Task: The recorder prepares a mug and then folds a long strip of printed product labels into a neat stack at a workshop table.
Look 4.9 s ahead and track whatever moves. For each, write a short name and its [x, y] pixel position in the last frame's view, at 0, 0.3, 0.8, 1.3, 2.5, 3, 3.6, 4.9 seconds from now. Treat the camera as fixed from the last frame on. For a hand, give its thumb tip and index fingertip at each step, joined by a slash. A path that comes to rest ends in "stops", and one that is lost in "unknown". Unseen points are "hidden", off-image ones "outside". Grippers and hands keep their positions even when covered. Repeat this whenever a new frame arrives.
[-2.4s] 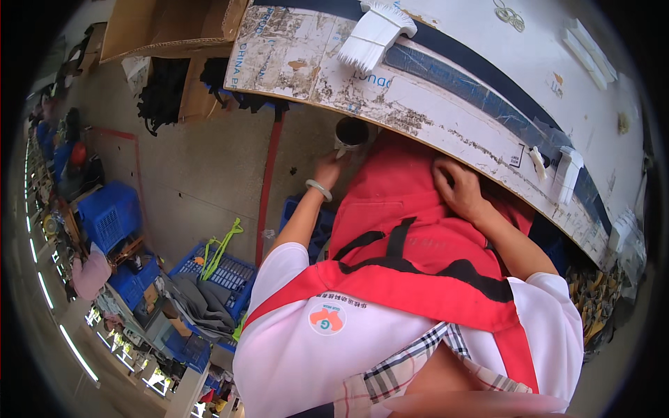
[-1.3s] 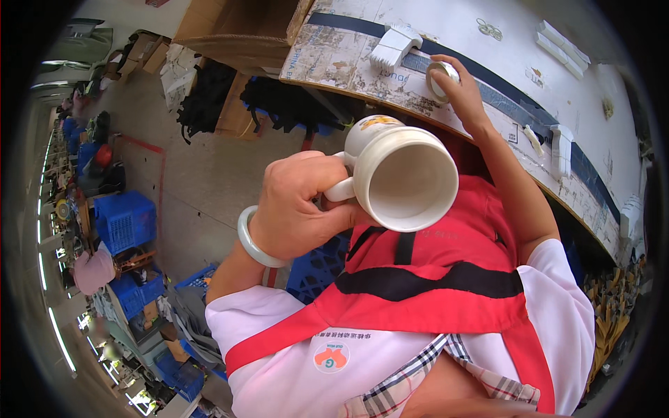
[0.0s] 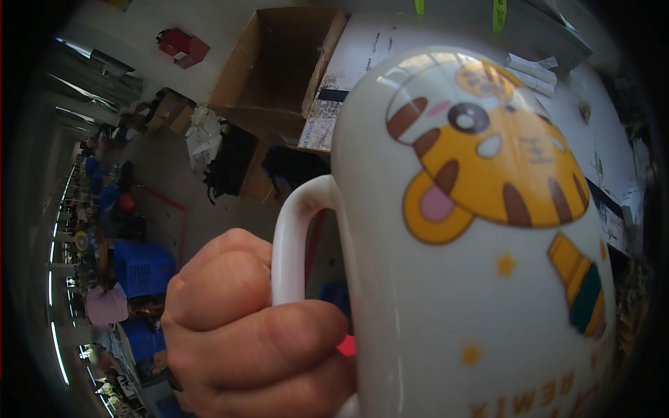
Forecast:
white mug with tiger cartoon: [476, 240] [468, 282] [436, 291] [322, 296] [218, 318] [289, 254] [293, 247] [294, 250]
left hand: [436, 388]/[362, 342] [429, 402]/[333, 372] outside/[306, 398] [320, 414]/[253, 396] [213, 348]/[184, 354] [285, 290]/[265, 283] [302, 267]/[286, 269] [304, 267]/[284, 269]
right hand: [515, 168]/[519, 164] [519, 161]/[524, 161] [522, 144]/[519, 143] [455, 143]/[446, 142] [373, 183]/[372, 186] [336, 204]/[336, 207] [317, 231]/[323, 233] [321, 238]/[325, 240]

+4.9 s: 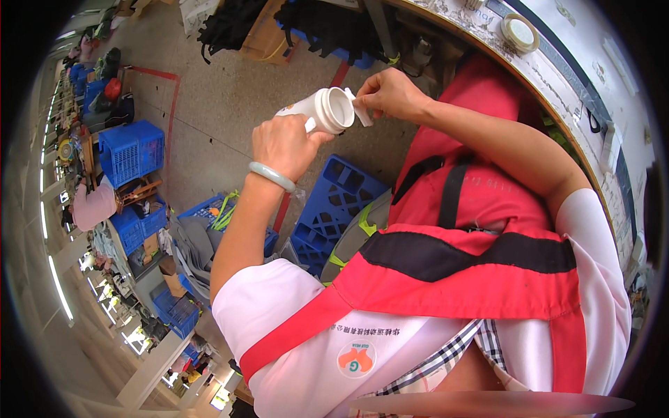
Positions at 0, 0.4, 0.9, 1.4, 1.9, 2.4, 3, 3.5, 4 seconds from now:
white mug with tiger cartoon: [320, 111] [321, 113] [319, 112] [323, 113] [322, 114] [321, 114] [326, 116] [349, 116] [349, 115]
small white folded wad of cloth: [359, 108] [360, 111] [359, 108] [359, 107] [362, 112] [368, 118] [373, 101] [385, 90] [592, 113]
left hand: [330, 137]/[301, 136] [332, 139]/[302, 137] [330, 137]/[303, 133] [334, 139]/[306, 135] [334, 140]/[305, 136] [332, 139]/[305, 135] [331, 134]/[315, 142] [352, 133]/[344, 140] [351, 130]/[347, 135]
right hand: [358, 101]/[361, 104] [360, 104]/[364, 106] [357, 102]/[362, 103] [357, 99]/[360, 100] [360, 105]/[365, 106] [365, 114]/[371, 114] [374, 100]/[378, 96] [384, 91]/[389, 87] [590, 108]/[590, 110]

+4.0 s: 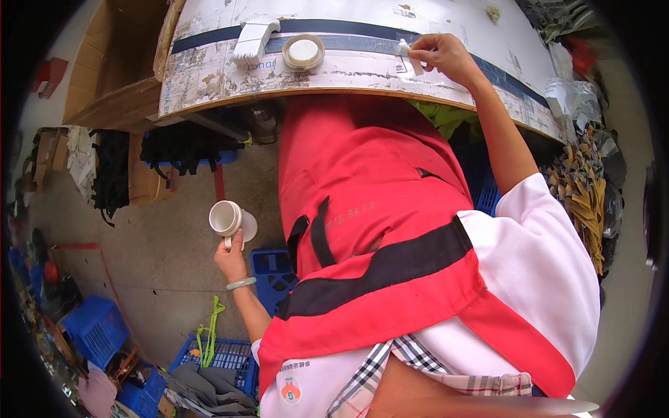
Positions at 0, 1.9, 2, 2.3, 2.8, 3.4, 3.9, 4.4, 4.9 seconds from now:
white mug with tiger cartoon: [231, 220] [260, 176] [262, 175] [266, 173] [267, 167] [265, 169] [276, 160] [293, 169] hidden
round mirrored mug lid: [303, 51] [255, 166] [255, 168] [265, 165] [268, 156] [266, 159] [276, 151] hidden hidden
left hand: [239, 232]/[239, 237] [273, 189]/[267, 197] [273, 189]/[267, 196] [283, 187]/[273, 198] [282, 181]/[274, 191] [284, 181]/[276, 189] [284, 169]/[285, 174] [286, 141]/[283, 139] [304, 111]/[304, 109]
right hand: [407, 54]/[410, 55] [279, 186]/[242, 163] [282, 189]/[241, 170] [274, 153]/[253, 123] [322, 84]/[307, 70] [268, 153]/[258, 139] [281, 64]/[272, 57] [271, 74]/[260, 68] [302, 87]/[285, 77]

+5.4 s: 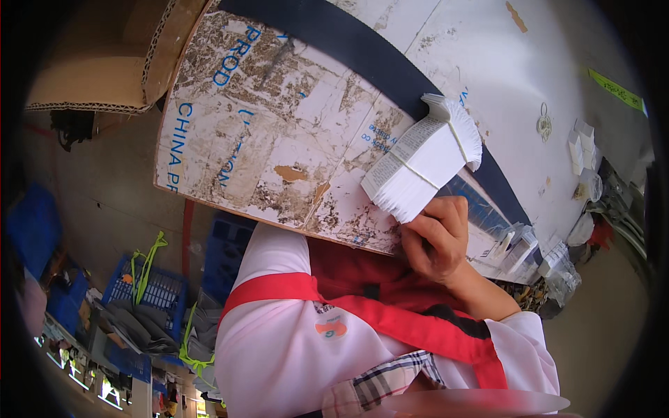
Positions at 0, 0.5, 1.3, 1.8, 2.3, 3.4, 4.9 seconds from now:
thick banded bundle of white labels: [423, 160] [423, 160] [493, 34] [451, 71] [464, 95] [460, 89] [460, 89]
thin stack of long printed label strips: hidden hidden hidden hidden [608, 203] [597, 140] [477, 342]
left hand: [354, 135]/[356, 126] [320, 202]/[318, 191] [498, 71]/[505, 7] [459, 107]/[467, 42] [463, 139]/[489, 94] [420, 203]/[431, 192] [479, 288]/[478, 278]
right hand: [407, 227]/[405, 215] [410, 221]/[409, 222] [416, 274]/[416, 270] [413, 268]/[412, 264] [440, 290]/[442, 279] [582, 132]/[593, 123] [477, 293]/[482, 284]

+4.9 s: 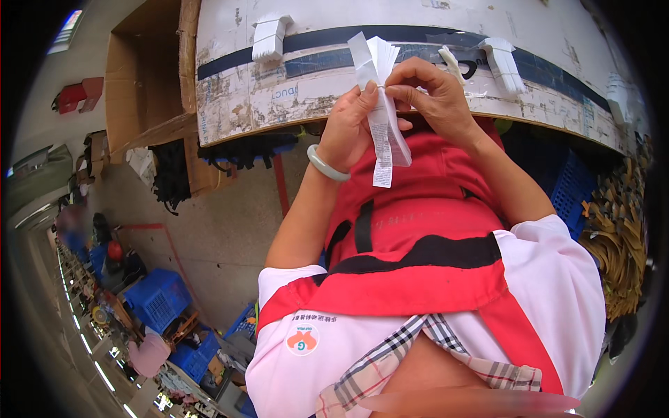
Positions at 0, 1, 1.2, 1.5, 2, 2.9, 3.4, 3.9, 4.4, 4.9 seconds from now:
thin stack of long printed label strips: [380, 109] [375, 111] [394, 106] [403, 78] [408, 77] [408, 77] [409, 77] [406, 72] stops
small bunch of folded white labels: hidden hidden hidden hidden hidden hidden hidden [396, 107] [393, 120] [398, 135]
left hand: [367, 83]/[392, 87] [383, 105]/[382, 89] [405, 120]/[403, 109] [408, 110]/[416, 116] [412, 113]/[421, 124] [400, 112]/[421, 122] [401, 130]/[405, 136] [406, 109]/[413, 108] [406, 113]/[416, 124] [409, 126]/[416, 138]
right hand: [392, 93]/[389, 84] [385, 60]/[377, 34] [391, 65]/[386, 28] [398, 38]/[394, 9] [450, 55]/[452, 39] [441, 68]/[442, 61] [415, 78]/[410, 66] [407, 101]/[402, 90] [406, 111]/[403, 106] [410, 125]/[408, 117]

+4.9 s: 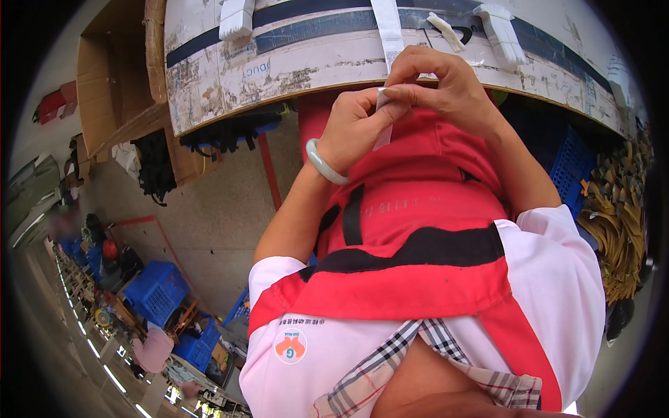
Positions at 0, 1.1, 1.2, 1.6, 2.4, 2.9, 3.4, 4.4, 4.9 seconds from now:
small bunch of folded white labels: [383, 107] [364, 79] [363, 79] [371, 111] [362, 75] [361, 83] [372, 98] [375, 132] [381, 125]
left hand: [396, 96]/[404, 110] [379, 72]/[378, 64] [375, 73]/[375, 65] [363, 72]/[385, 97] [375, 68]/[369, 53] [379, 73]/[375, 62] [376, 83]/[381, 84] [396, 127]/[397, 133] [393, 127]/[400, 137]
right hand: [396, 95]/[394, 86] [395, 69]/[391, 60] [395, 69]/[391, 63] [394, 92]/[390, 94] [397, 58]/[387, 50] [393, 71]/[387, 64] [397, 85]/[393, 84] [390, 115]/[388, 110] [389, 132]/[386, 117]

